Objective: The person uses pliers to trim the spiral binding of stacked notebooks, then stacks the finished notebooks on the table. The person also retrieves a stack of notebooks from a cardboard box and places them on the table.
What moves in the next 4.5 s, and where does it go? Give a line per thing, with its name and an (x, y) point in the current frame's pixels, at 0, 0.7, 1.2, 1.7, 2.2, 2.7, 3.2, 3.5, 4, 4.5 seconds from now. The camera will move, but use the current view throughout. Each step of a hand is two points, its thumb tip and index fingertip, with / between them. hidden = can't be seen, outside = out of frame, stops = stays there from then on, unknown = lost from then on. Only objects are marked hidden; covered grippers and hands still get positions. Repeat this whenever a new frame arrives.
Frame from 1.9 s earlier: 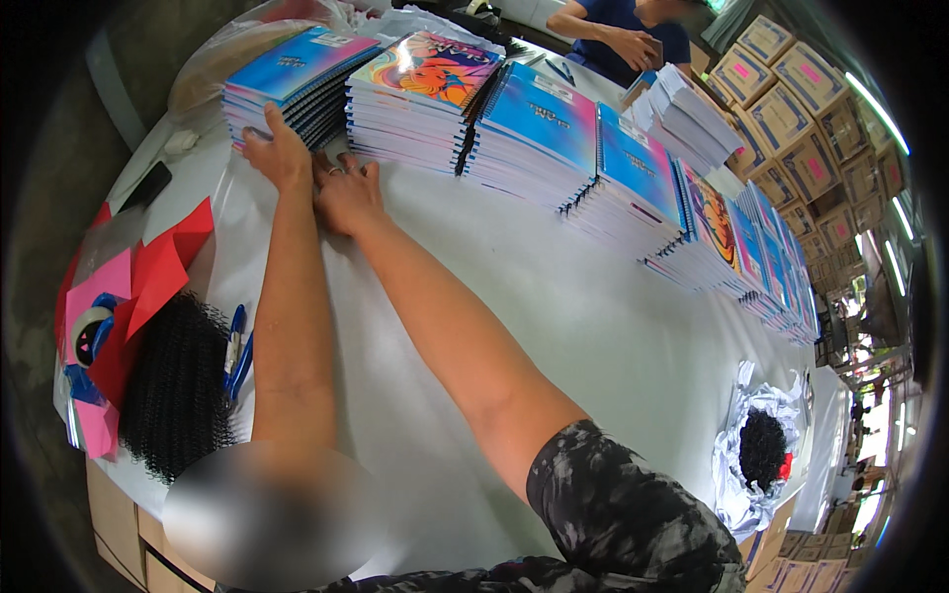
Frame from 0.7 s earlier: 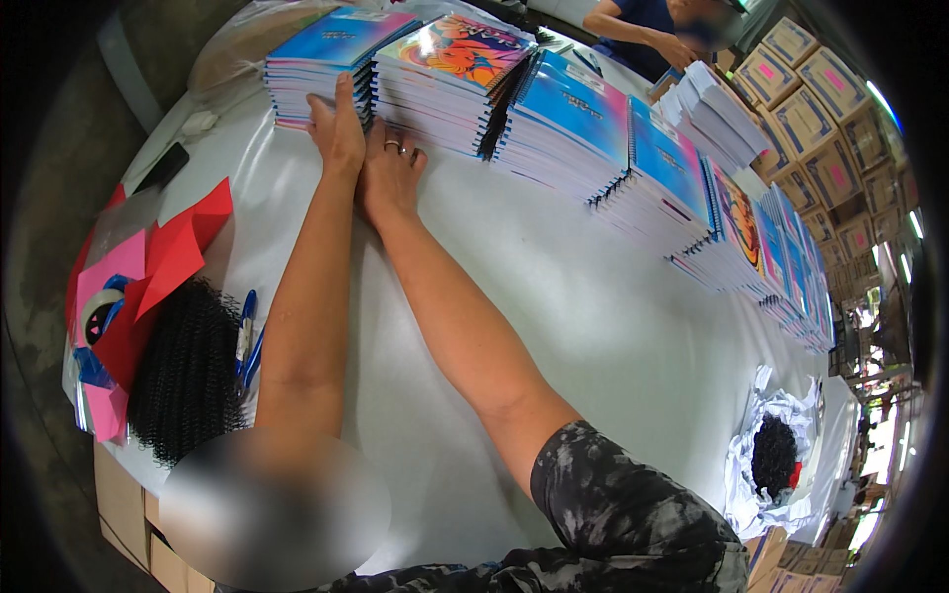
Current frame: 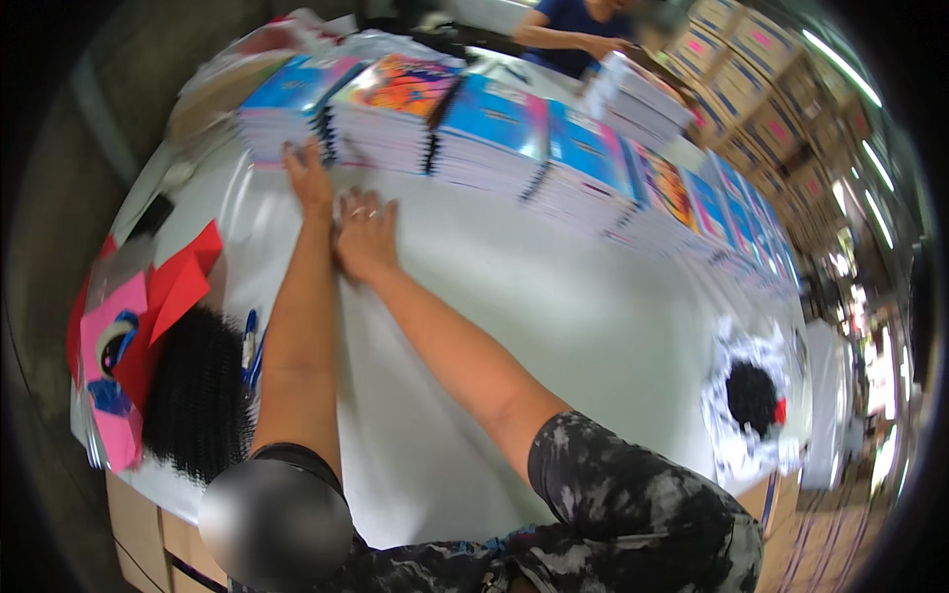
plain cardboard box with flaps: (160, 541) (160, 541) (160, 541) (160, 541) (268, 584) outside outside outside outside outside
stack of unbound notebooks with girl covers: hidden hidden hidden outside outside outside (225, 568) stops
left hand: (310, 138)/(284, 142) (372, 237)/(350, 211) (452, 341)/(412, 298) (507, 545)/(492, 506) (254, 585)/(247, 576) (293, 557)/(256, 526) (233, 582)/(235, 567) stops
right hand: (336, 226)/(346, 195) (563, 351)/(582, 316) (585, 347)/(605, 316) (590, 340)/(603, 308) (598, 334)/(606, 304) (338, 584)/(292, 563) (301, 542)/(262, 554) (302, 548)/(261, 562) (306, 557)/(266, 572) (314, 557)/(273, 575)

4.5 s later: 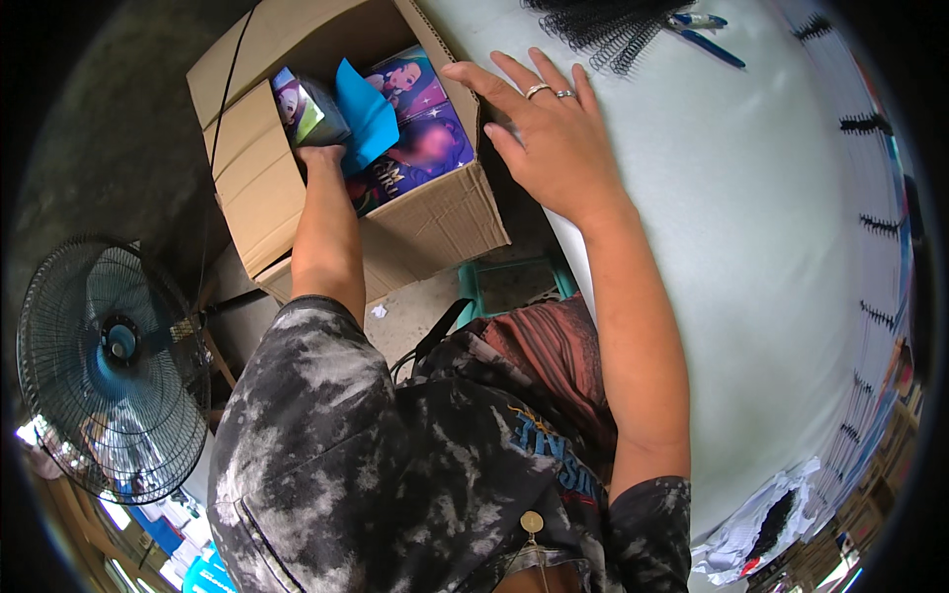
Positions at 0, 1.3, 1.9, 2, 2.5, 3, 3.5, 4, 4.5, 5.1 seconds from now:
plain cardboard box with flaps: (344, 148) (359, 139) (368, 141) (358, 131) (347, 118) (349, 121) (355, 119) (382, 172) (559, 169) (559, 169)
stack of unbound notebooks with girl covers: (310, 113) (298, 115) (302, 115) (299, 114) (339, 115) (337, 113) (336, 113) (259, 110) (608, 102) (792, 278)
left hand: (295, 138)/(308, 131) (283, 140)/(297, 130) (278, 136)/(294, 120) (279, 136)/(297, 115) (320, 131)/(350, 118) (302, 130)/(330, 114) (300, 137)/(330, 118) (221, 189)/(250, 128) (441, 135)/(511, 85) (827, 289)/(819, 266)
right hand: (496, 118)/(452, 66) (485, 117)/(431, 77) (482, 118)/(430, 75) (481, 116)/(433, 72) (480, 127)/(435, 80) (479, 132)/(437, 83) (469, 129)/(429, 76) (476, 132)/(443, 72) (790, 277)/(710, 173) (812, 392)/(812, 329)

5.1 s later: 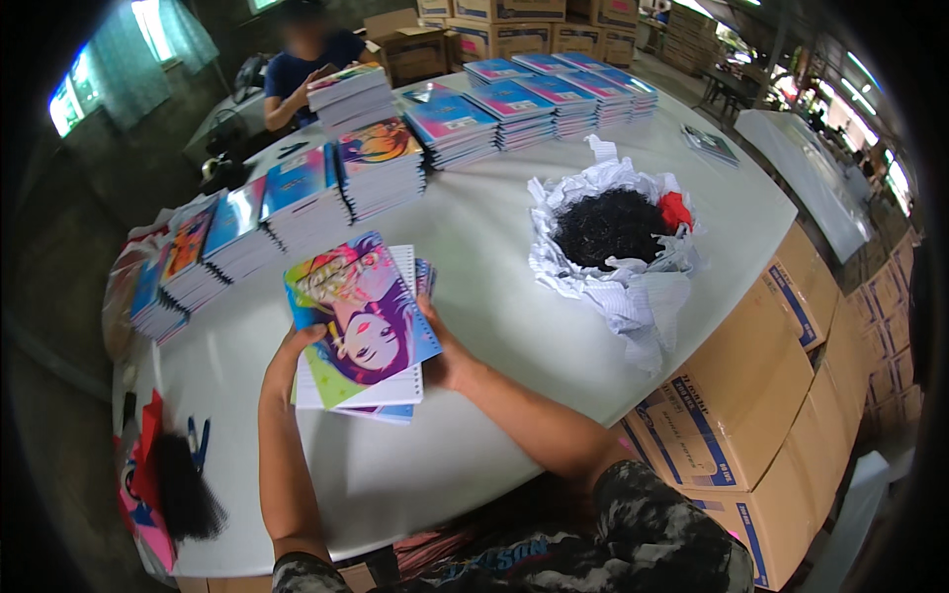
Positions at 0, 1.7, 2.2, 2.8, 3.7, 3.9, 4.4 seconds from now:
stack of unbound notebooks with girl covers: (360, 326) (367, 314) (370, 307) (367, 313) (348, 318) (328, 319) (328, 319)
blue-handled pliers: (197, 445) (197, 445) (191, 426) (183, 400) hidden hidden (323, 294)
single unbound notebook with blue and pink back: hidden hidden hidden hidden (325, 279) (294, 263) (377, 453)
left hand: (318, 332)/(326, 317) (393, 398)/(389, 353) (203, 396)/(187, 386) (191, 399)/(182, 392) (315, 338)/(310, 305) (231, 287)/(240, 272) (340, 478)/(328, 466)

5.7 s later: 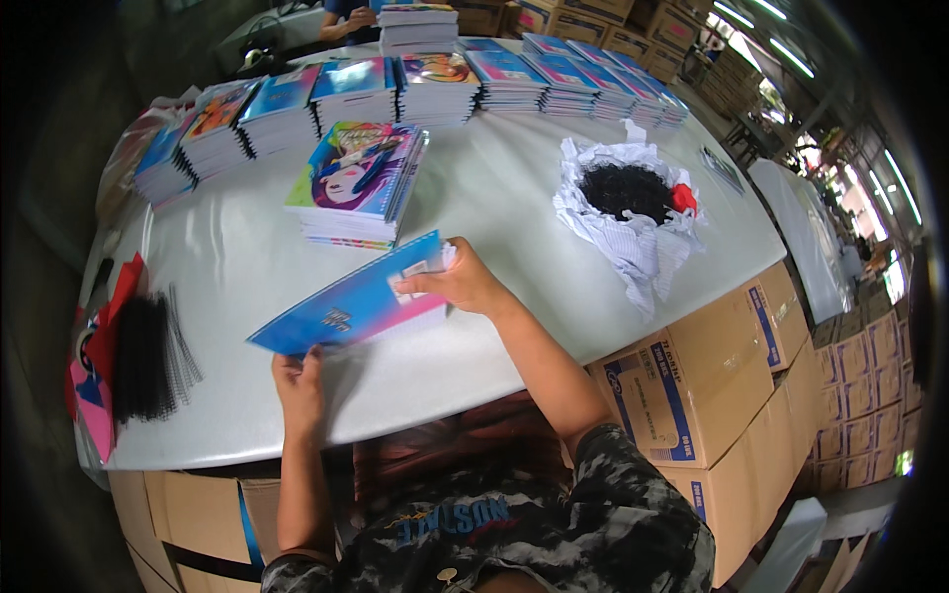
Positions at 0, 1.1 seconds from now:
left hand: (314, 346)/(311, 334) (303, 335)/(295, 311)
right hand: (401, 286)/(391, 258) (382, 293)/(378, 288)

